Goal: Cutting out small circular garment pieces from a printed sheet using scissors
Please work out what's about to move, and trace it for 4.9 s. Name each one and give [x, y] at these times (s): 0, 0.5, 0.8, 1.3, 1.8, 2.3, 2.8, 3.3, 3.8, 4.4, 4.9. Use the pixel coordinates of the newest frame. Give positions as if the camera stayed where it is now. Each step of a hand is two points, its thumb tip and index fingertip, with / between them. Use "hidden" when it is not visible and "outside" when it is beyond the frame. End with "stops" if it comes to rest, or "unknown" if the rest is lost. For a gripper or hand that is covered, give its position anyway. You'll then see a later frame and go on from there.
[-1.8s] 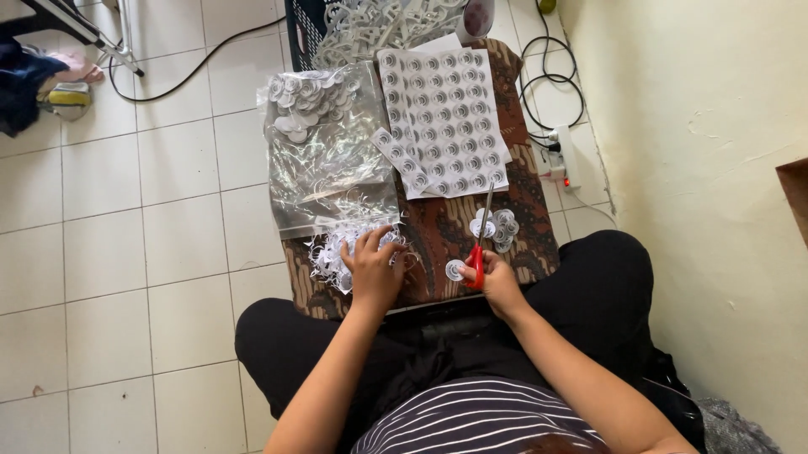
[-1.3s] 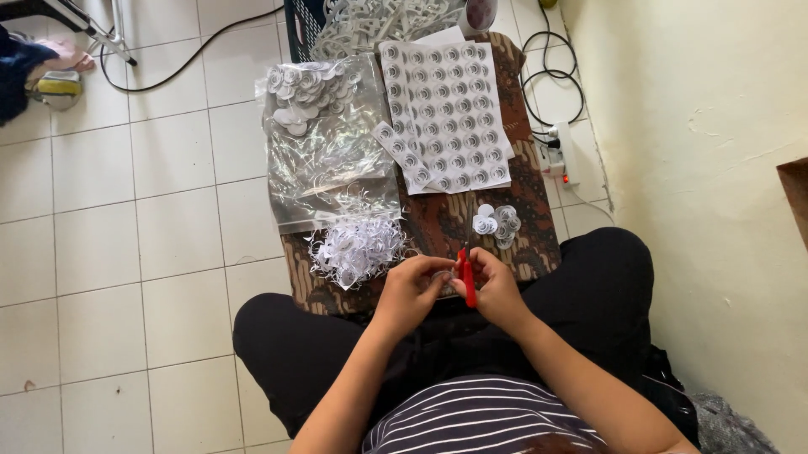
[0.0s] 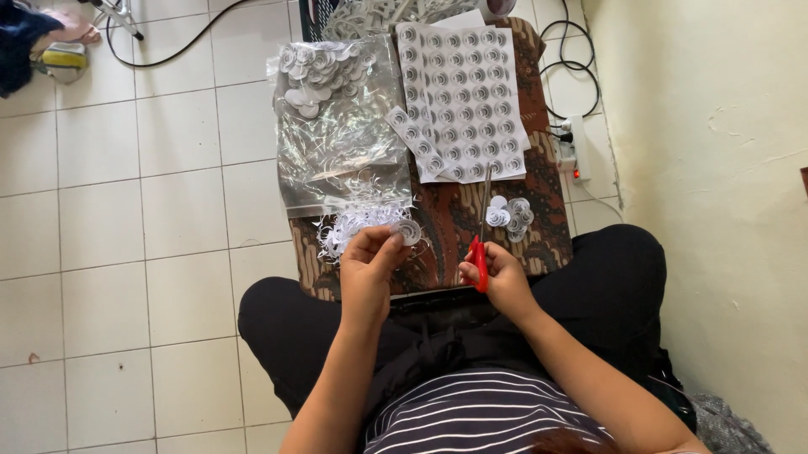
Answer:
red-handled scissors: [481, 241] [482, 241] [483, 241] [477, 250] [453, 277] [454, 275] [455, 273] [455, 272] [454, 272] [454, 265] [476, 251]
round printed cutout: [408, 232] [403, 230] [402, 232] [408, 234] [419, 237] [426, 240] [428, 243] [428, 243] [426, 241] [410, 238] [454, 270]
left hand: [399, 238]/[396, 230] [403, 241]/[389, 245] [399, 243]/[388, 247] [404, 242]/[390, 247] [413, 243]/[406, 241] [418, 247]/[413, 243] [421, 249]/[416, 244] [421, 249]/[416, 244] [417, 247]/[413, 242] [409, 248]/[399, 251] [453, 279]/[444, 278]
right hand: [460, 266]/[466, 259] [461, 266]/[466, 260] [461, 266]/[466, 260] [464, 267]/[462, 268] [449, 309]/[452, 303] [453, 307]/[452, 303] [455, 304]/[454, 302] [454, 305]/[455, 302] [449, 301]/[453, 303] [462, 264]/[450, 288] [452, 273]/[461, 260]

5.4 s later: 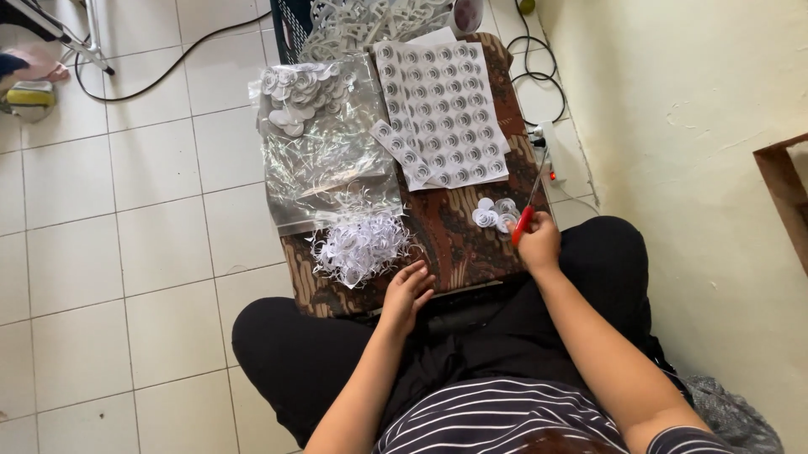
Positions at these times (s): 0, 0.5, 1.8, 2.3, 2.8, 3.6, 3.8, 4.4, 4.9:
red-handled scissors: [528, 209] [562, 203] [469, 229] [474, 231] [458, 275] [451, 286] stops
strip of printed circles: hidden hidden [413, 159] [408, 160] [402, 231] [420, 242] stops
left hand: [426, 270]/[423, 264] [413, 264]/[409, 257] [393, 172]/[405, 160] [401, 171]/[400, 163] [399, 234]/[396, 224] [417, 247]/[412, 235] stops
right hand: [509, 225]/[526, 219] [539, 208]/[549, 209] [462, 248]/[465, 246] [466, 252]/[470, 249] [455, 303]/[461, 300] [444, 316]/[457, 310] stops

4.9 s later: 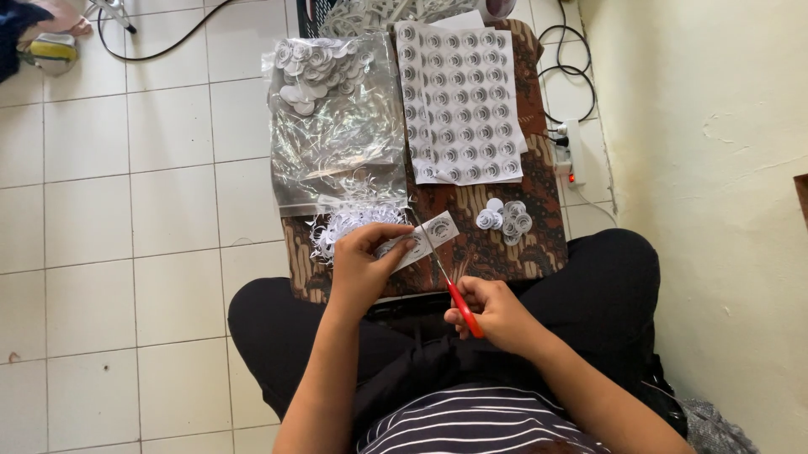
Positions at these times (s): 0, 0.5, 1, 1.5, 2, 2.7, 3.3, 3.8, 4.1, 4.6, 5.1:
red-handled scissors: [452, 286] [450, 285] [460, 258] [483, 237] [480, 236] [483, 236] [491, 238] [471, 255] [484, 244] [450, 267] [441, 278]
strip of printed circles: [414, 243] [401, 249] [404, 237] [457, 140] [458, 156] stops
small square printed piece: hidden [430, 220] [430, 220] [430, 220] [427, 215] [441, 251] [448, 254] [442, 265] [431, 249] [416, 223] [411, 228]
left hand: [413, 244]/[411, 231] [413, 243]/[411, 231] [407, 231]/[408, 217] [435, 141]/[438, 121] [416, 230]/[418, 212] [435, 264]/[457, 262] [448, 269]/[460, 260] [441, 275]/[449, 247] [427, 257]/[425, 247] [411, 228]/[408, 231] [409, 232]/[399, 231]
right hand: [442, 317]/[454, 312] [440, 315]/[456, 315] [452, 278]/[462, 282] [469, 250]/[473, 256] [468, 248]/[473, 255] [457, 256]/[463, 256] [460, 260]/[469, 255] [448, 279]/[460, 265] [457, 265]/[466, 263] [438, 296]/[444, 288] [432, 310]/[442, 303]

